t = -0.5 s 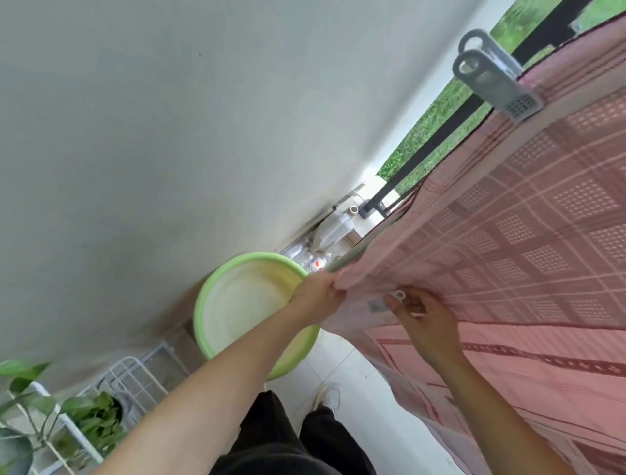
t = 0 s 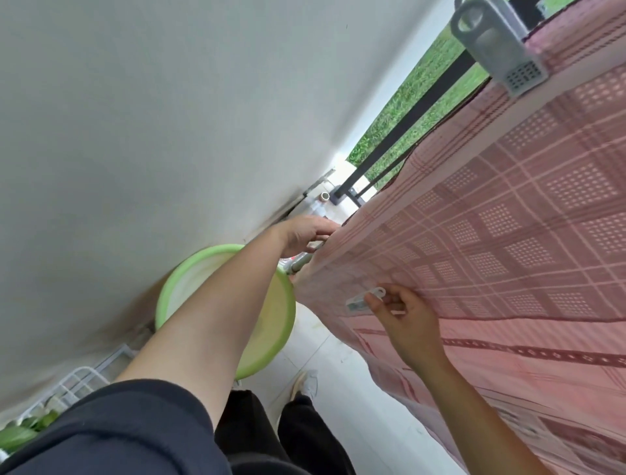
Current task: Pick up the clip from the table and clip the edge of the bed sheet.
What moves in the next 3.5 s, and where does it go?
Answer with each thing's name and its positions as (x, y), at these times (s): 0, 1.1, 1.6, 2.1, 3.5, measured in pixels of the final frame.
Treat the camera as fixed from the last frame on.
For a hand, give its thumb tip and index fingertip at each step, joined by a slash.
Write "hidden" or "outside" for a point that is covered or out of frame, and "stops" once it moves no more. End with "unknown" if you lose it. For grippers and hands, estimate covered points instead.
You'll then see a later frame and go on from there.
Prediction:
small grey plastic clip: (365, 300) (359, 325) (359, 331) (345, 319) (294, 234)
pink patterned bed sheet: (494, 264) (484, 264) (480, 273) (471, 268) (391, 285)
left hand: (345, 233)/(349, 236) (335, 276)/(328, 261) (323, 252)/(316, 253) (308, 237)/(302, 230) (299, 249)/(298, 247)
right hand: (371, 297)/(376, 288) (365, 322)/(368, 311) (361, 331)/(366, 318) (346, 327)/(352, 309) (278, 233)/(282, 222)

